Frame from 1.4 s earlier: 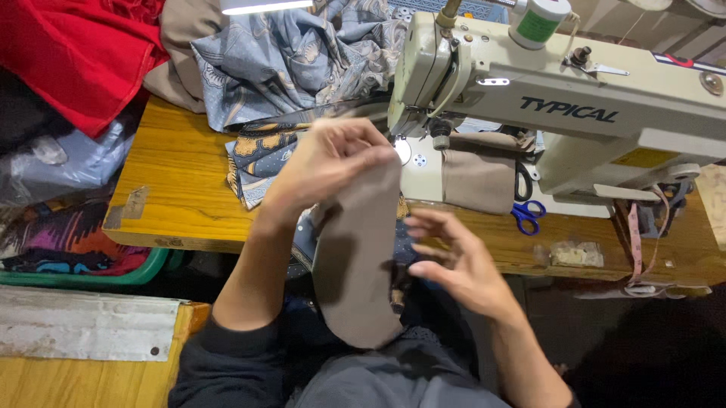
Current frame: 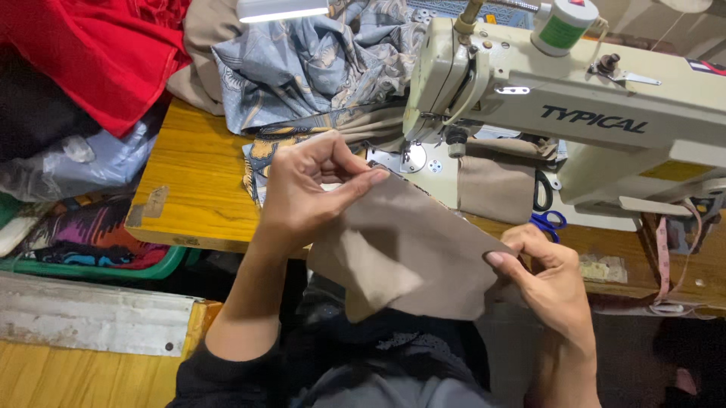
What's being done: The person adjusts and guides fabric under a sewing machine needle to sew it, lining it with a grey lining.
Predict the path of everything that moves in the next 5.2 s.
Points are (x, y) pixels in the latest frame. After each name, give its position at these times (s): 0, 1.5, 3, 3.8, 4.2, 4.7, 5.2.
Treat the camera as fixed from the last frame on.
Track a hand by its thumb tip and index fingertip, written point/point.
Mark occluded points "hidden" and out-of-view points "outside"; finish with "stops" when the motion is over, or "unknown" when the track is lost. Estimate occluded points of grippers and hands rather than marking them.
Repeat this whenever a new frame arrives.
grey lining layered with batik fabric piece: (397, 249) (395, 261) (367, 253) (381, 258) (378, 255) stops
left hand: (385, 177)/(364, 180) (420, 224)/(394, 224) (378, 211)/(376, 141) (412, 170)/(413, 135) (410, 169)/(404, 145) (408, 159)/(406, 142) (404, 154)/(399, 133)
right hand: (489, 254)/(506, 272) (463, 238)/(466, 242) (397, 238)/(405, 174) (410, 259)/(424, 230) (412, 252)/(418, 245) (414, 259)/(424, 245) (429, 257)/(433, 249)

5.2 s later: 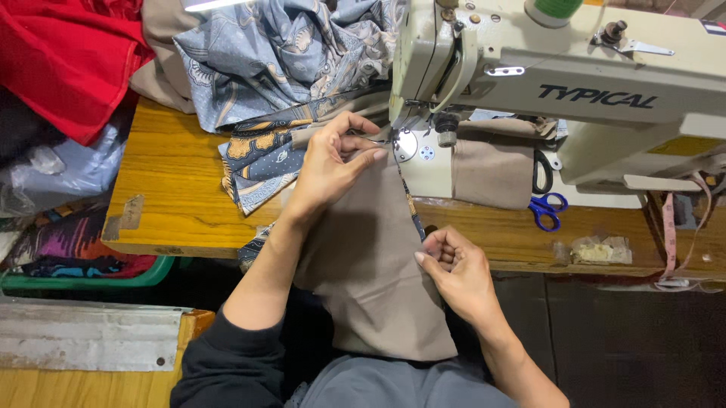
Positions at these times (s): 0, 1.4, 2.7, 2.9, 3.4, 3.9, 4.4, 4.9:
grey lining layered with batik fabric piece: (369, 255) (374, 250) (360, 240) (360, 239) (356, 245) (356, 250) (355, 249) (357, 240)
left hand: (385, 151)/(379, 127) (339, 181)/(342, 140) (400, 167)/(396, 163) (398, 166)/(395, 151) (394, 180)/(393, 175) (393, 201)/(400, 165) (394, 190)/(400, 156) (395, 188)/(400, 157)
right hand: (420, 256)/(424, 247) (442, 186)/(449, 185) (402, 228)/(417, 216) (403, 231)/(406, 220) (399, 229)/(397, 216) (394, 227)/(396, 209) (394, 221)/(395, 203) (413, 227)/(388, 214)

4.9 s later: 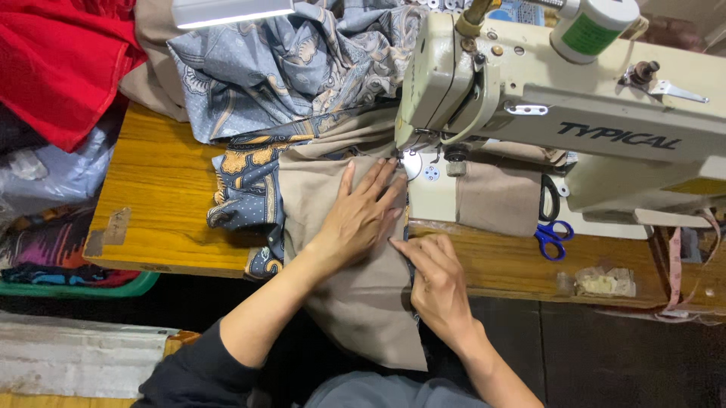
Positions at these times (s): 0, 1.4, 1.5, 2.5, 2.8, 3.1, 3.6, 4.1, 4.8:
grey lining layered with batik fabric piece: (357, 266) (372, 256) (376, 258) (330, 228) (327, 229) (321, 218) (320, 208) (315, 208) (313, 211)
left hand: (399, 212)/(406, 178) (376, 225)/(374, 229) (372, 228)/(368, 233) (395, 263)/(413, 234) (385, 257)/(403, 232) (388, 256)/(401, 219) (386, 247)/(401, 213) (384, 238)/(397, 204) (381, 238)/(395, 209)
right hand: (418, 256)/(392, 242) (427, 260)/(420, 257) (416, 264)/(416, 258) (416, 283)/(402, 270) (412, 293)/(393, 287) (400, 294)/(388, 289) (402, 280)/(385, 279) (398, 274)/(384, 273) (398, 267)/(383, 263)

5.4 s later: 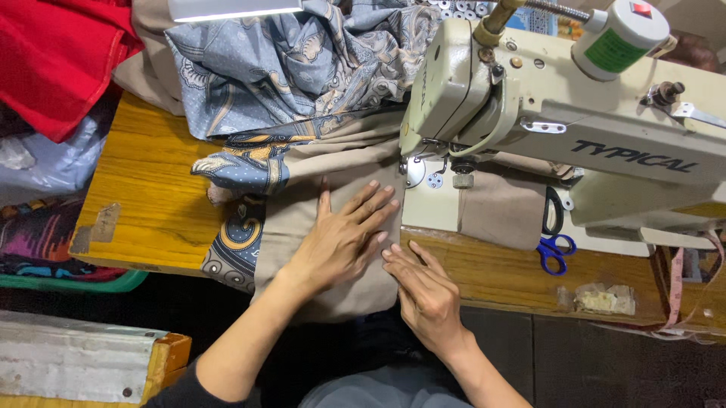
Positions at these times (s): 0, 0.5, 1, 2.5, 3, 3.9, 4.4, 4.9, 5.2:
grey lining layered with batik fabric piece: (309, 215) (306, 216) (317, 226) (315, 224) (316, 221) (316, 218) (315, 210) (316, 205) (331, 217)
left hand: (385, 238)/(399, 205) (385, 226)/(401, 194) (386, 246)/(401, 216) (379, 240)/(389, 225) (382, 237)/(391, 223) (382, 234)/(396, 216) (378, 225)/(396, 205) (381, 213)/(398, 198) (382, 244)/(380, 249)
right hand: (404, 271)/(386, 265) (403, 261)/(388, 256) (392, 256)/(386, 257) (399, 241)/(394, 242) (398, 241)/(392, 241) (405, 232)/(395, 231) (406, 223)/(397, 223) (408, 215)/(400, 215) (417, 232)/(409, 222)

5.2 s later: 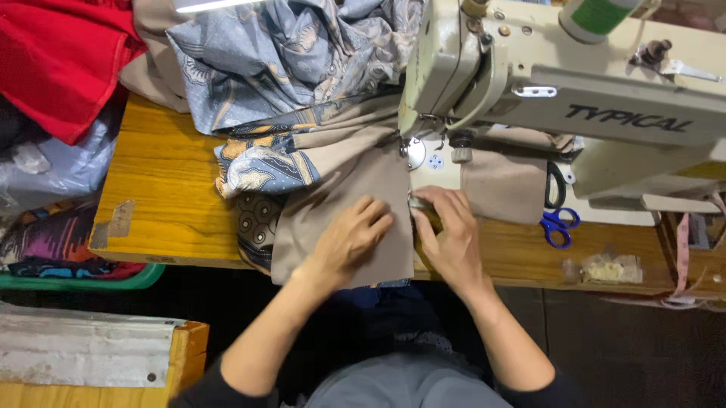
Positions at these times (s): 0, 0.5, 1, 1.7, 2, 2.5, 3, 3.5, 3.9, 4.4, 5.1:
grey lining layered with batik fabric piece: (335, 198) (341, 215) (347, 210) (348, 211) (346, 209) (349, 210) (335, 202) (331, 188) (337, 182) (334, 177) (329, 177)
left hand: (386, 222)/(384, 228) (402, 281)/(400, 280) (400, 269)/(412, 265) (410, 281)/(415, 281) (409, 284)/(413, 282) (407, 279)/(413, 282) (391, 223)/(408, 209) (389, 211)/(399, 205) (382, 233)/(401, 215) (383, 225)/(402, 211) (372, 229)/(403, 209)
right hand: (419, 208)/(411, 198) (429, 278)/(425, 269) (416, 283)/(422, 276) (419, 283)/(422, 266) (421, 283)/(415, 267) (423, 275)/(415, 272) (427, 271)/(411, 275) (411, 276)/(398, 277) (417, 278)/(398, 276) (417, 269)/(397, 271) (416, 257)/(395, 257)

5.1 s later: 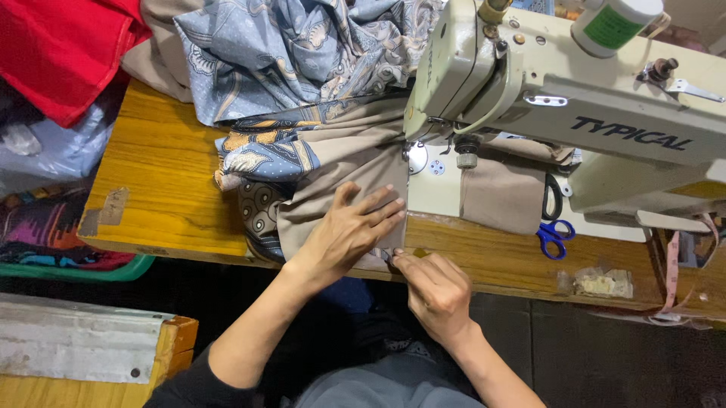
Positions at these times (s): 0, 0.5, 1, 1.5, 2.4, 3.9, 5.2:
grey lining layered with batik fabric piece: (331, 178) (329, 177) (328, 176) (327, 176) (333, 173) (340, 168) (338, 164)
left hand: (371, 233)/(403, 214) (365, 230)/(404, 209) (374, 231)/(402, 206) (377, 232)/(404, 204) (395, 218)/(392, 220) (399, 210)/(394, 213) (394, 199)/(393, 201)
right hand: (415, 263)/(394, 261) (413, 252)/(395, 255) (406, 247)/(394, 250) (402, 239)/(392, 243) (405, 223)/(395, 230) (406, 209)/(399, 213) (407, 201)/(403, 194)

